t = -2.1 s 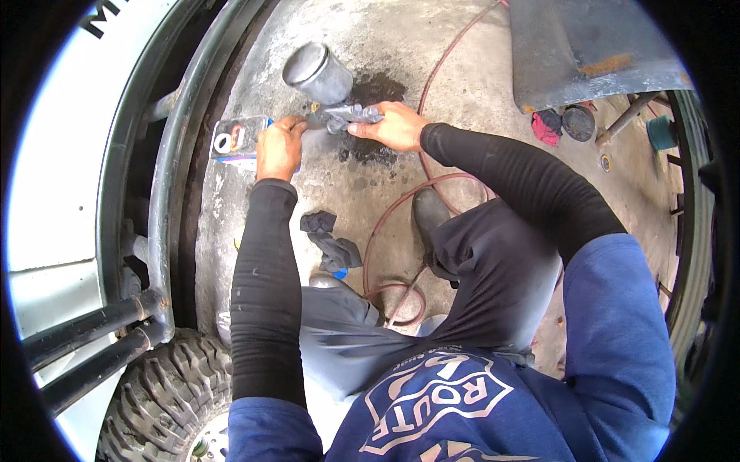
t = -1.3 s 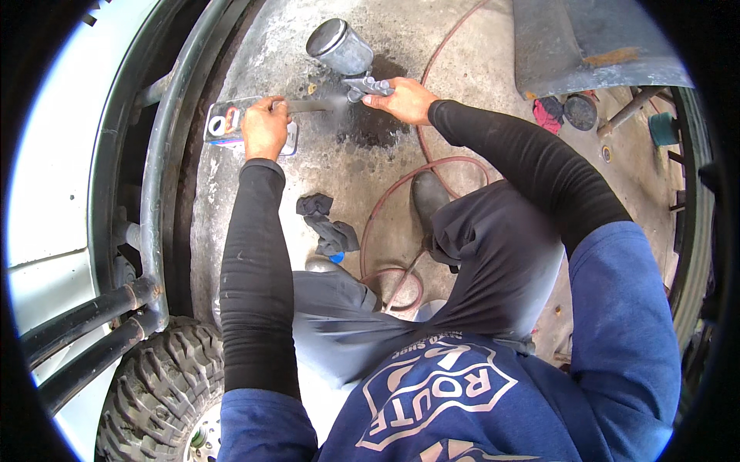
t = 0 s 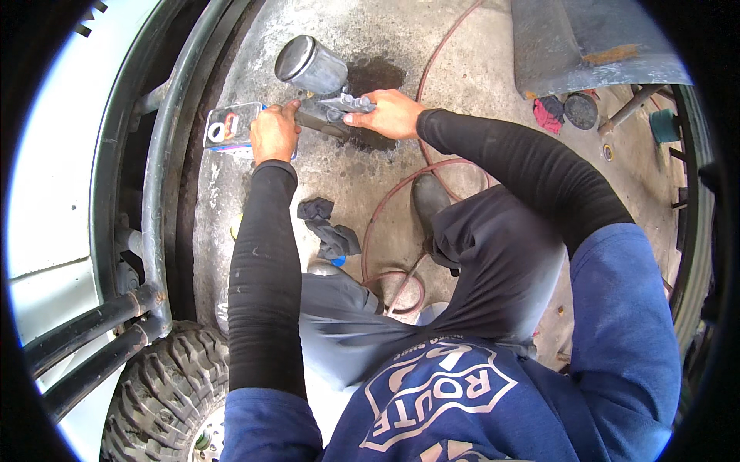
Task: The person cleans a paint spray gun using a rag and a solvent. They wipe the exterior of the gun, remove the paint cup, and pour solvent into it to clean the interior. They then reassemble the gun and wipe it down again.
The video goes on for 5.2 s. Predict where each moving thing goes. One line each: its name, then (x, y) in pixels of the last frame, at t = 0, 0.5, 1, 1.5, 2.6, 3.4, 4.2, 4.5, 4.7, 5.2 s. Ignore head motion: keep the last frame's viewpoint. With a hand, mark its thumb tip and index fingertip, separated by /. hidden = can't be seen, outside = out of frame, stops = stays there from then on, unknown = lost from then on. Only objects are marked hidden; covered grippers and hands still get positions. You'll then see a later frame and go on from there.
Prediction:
metal paint spray gun with cup: (330, 88) (311, 89) (350, 83) (346, 83) (342, 76) (327, 84) (329, 82) (318, 85) (311, 85) (359, 71)
flat metal mixing stick: (314, 122) (303, 120) (309, 116) (305, 108) (307, 111) (307, 120) (308, 116) (312, 122) (311, 125) (304, 109)
left hand: (295, 103)/(292, 120) (289, 106)/(291, 122) (282, 101)/(286, 118) (275, 102)/(283, 113) (289, 112)/(292, 119) (295, 114)/(296, 126) (294, 121)/(289, 119) (295, 123)/(293, 121) (294, 125)/(291, 121) (281, 110)/(281, 113)
right hand: (342, 121)/(356, 114) (331, 123)/(343, 116) (361, 112)/(377, 108) (356, 113)/(372, 109) (352, 104)/(368, 101) (338, 117)/(356, 111) (337, 118)/(351, 106) (329, 121)/(342, 109) (332, 117)/(344, 105) (365, 100)/(380, 99)

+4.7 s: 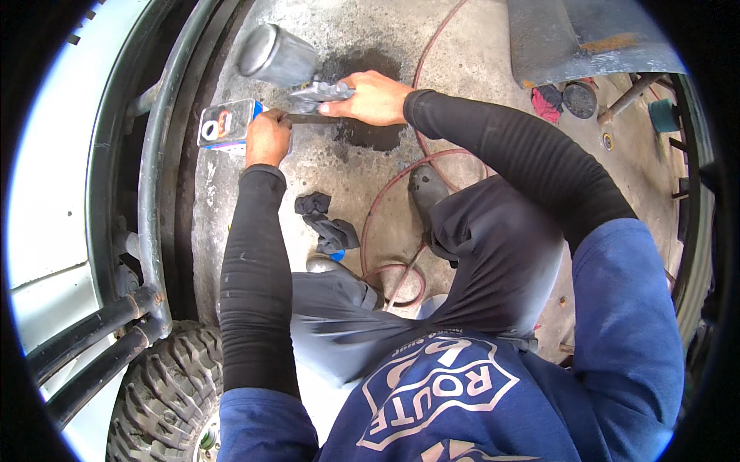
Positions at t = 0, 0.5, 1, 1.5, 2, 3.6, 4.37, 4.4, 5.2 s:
metal paint spray gun with cup: (303, 79) (351, 64) (330, 75) (323, 78) (333, 70) (336, 66) (321, 82) (322, 79) (311, 92)
flat metal mixing stick: (305, 119) (297, 103) (291, 109) (282, 105) (292, 102) (291, 105) (295, 115) stops
left hand: (288, 119)/(285, 116) (274, 106)/(274, 109) (262, 100)/(260, 102) (252, 106)/(252, 93) (275, 105)/(267, 105) (274, 100)/(279, 114) (268, 110)/(276, 119) (267, 110)/(276, 119) (285, 102)/(293, 107)
right hand: (325, 110)/(338, 98) (358, 92)/(374, 90) (344, 107)/(361, 99) (338, 109)/(354, 104) (344, 103)/(360, 98) (343, 99)/(357, 90) (336, 119)/(353, 109) (335, 121)/(350, 109) (332, 129)/(345, 114)

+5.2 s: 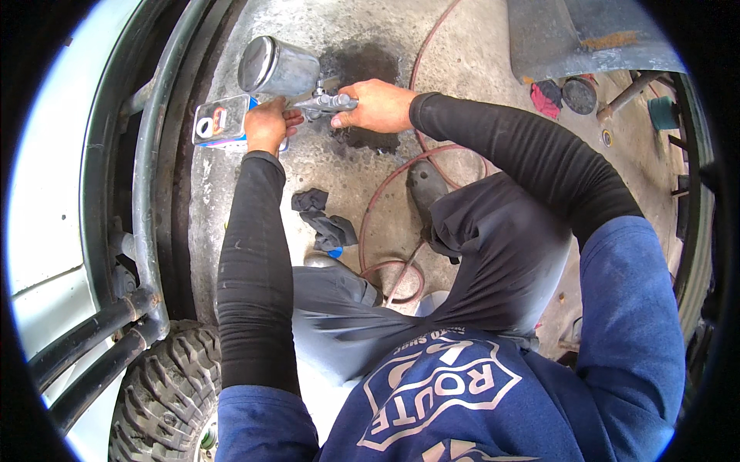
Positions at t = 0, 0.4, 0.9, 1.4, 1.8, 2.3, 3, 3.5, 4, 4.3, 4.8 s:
metal paint spray gun with cup: (308, 88) (311, 86) (340, 55) (328, 63) (322, 70) (346, 65) (319, 70) (353, 60) (332, 61) (339, 56) (338, 64)
flat metal mixing stick: (294, 109) (296, 107) (297, 97) (298, 97) (299, 96) (306, 93) (292, 102) (295, 98) (301, 96) stops
left hand: (281, 97)/(289, 103) (282, 95)/(292, 100) (276, 97)/(285, 103) (279, 95)/(288, 107) (282, 97)/(289, 110) (281, 94)/(285, 105) (274, 106)/(273, 98) (270, 109)/(267, 94) (278, 102)/(277, 100) (276, 93)/(277, 105) (272, 96)/(281, 106)
right hand: (329, 125)/(343, 110) (334, 121)/(344, 107) (353, 88)/(376, 84) (342, 91)/(357, 88) (336, 97)/(358, 91) (354, 92)/(380, 92) (333, 99)/(358, 94) (352, 88)/(377, 87) (341, 91)/(365, 85) (345, 85)/(368, 85) (339, 95)/(365, 89)

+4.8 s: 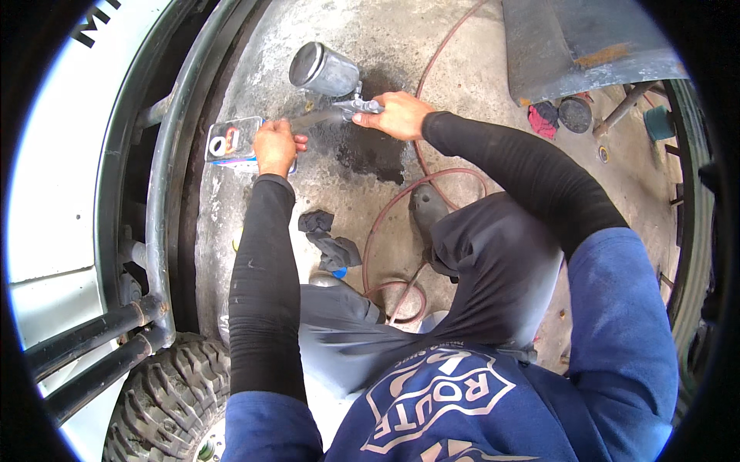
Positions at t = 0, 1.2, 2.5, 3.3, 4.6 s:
metal paint spray gun with cup: (346, 91) (340, 76) outside outside (325, 164)
flat metal mixing stick: (310, 120) (307, 121) hidden hidden (247, 242)
red air hose: (427, 178) (427, 178) (404, 184) (403, 204) (396, 200)
left hand: (283, 119)/(291, 130) (288, 117)/(287, 125) (381, 98)/(378, 79) (383, 97)/(378, 93) (229, 186)/(227, 169)
right hand: (346, 121)/(371, 116) (345, 103)/(362, 104) outside outside (334, 184)/(342, 179)

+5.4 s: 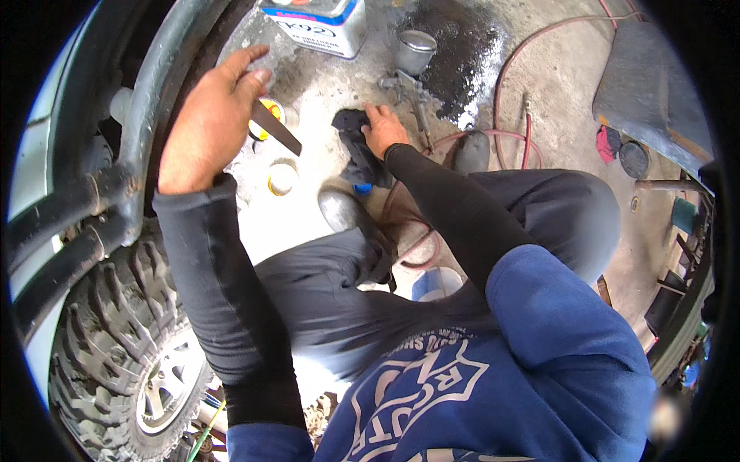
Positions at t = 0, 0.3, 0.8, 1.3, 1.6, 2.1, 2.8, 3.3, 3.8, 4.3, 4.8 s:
flat metal mixing stick: (273, 125) (279, 113) (302, 92) (422, 65) outside outside (453, 38) (429, 37) (371, 19) (445, 77) outside
small black rag: (350, 121) (351, 120) (347, 35) (388, 61) (395, 3) (438, 48) outside outside outside (457, 36) (351, 6)
left hand: (260, 72)/(260, 52) (262, 67)/(263, 52) (254, 50)/(264, 47) outside outside (429, 20)/(443, 27) outside outside outside (476, 33)/(476, 57) outside
right hand: (366, 128)/(370, 112) (359, 115)/(359, 112) (364, 23)/(367, 21) (399, 63)/(394, 37) outside outside (426, 4)/(414, 22) (414, 42)/(400, 55) (390, 19)/(385, 7) outside unknown

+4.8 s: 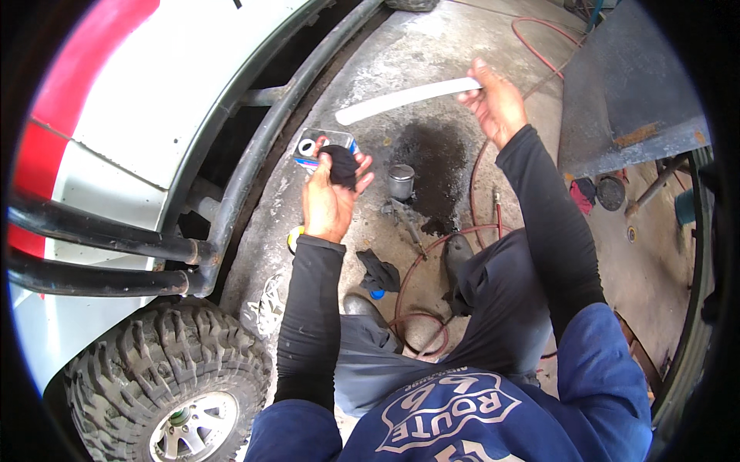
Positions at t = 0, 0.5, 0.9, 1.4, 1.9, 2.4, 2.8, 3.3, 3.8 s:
flat metal mixing stick: (407, 97) (353, 111) (336, 138) (337, 176) (313, 121) (344, 170) (340, 142) (341, 152) (338, 171)
small black rag: (340, 164) (336, 147) (333, 151) (270, 162) (334, 138) (290, 152) (281, 149) (312, 148) (275, 153)
left hand: (328, 156)/(342, 143) (331, 156)/(327, 140) (337, 153)/(328, 142) (263, 156)/(268, 152) (318, 151)/(332, 135) (283, 150)/(289, 148) (265, 155)/(286, 140) (306, 146)/(311, 137) (264, 151)/(272, 142)
right hand: (474, 64)/(465, 74) (384, 149)/(372, 123) (371, 166)/(374, 173) (378, 194)/(386, 195) (367, 156)/(370, 146) (378, 186)/(383, 182) (389, 155)/(396, 176) (380, 166)/(377, 195) (374, 191)/(386, 219)

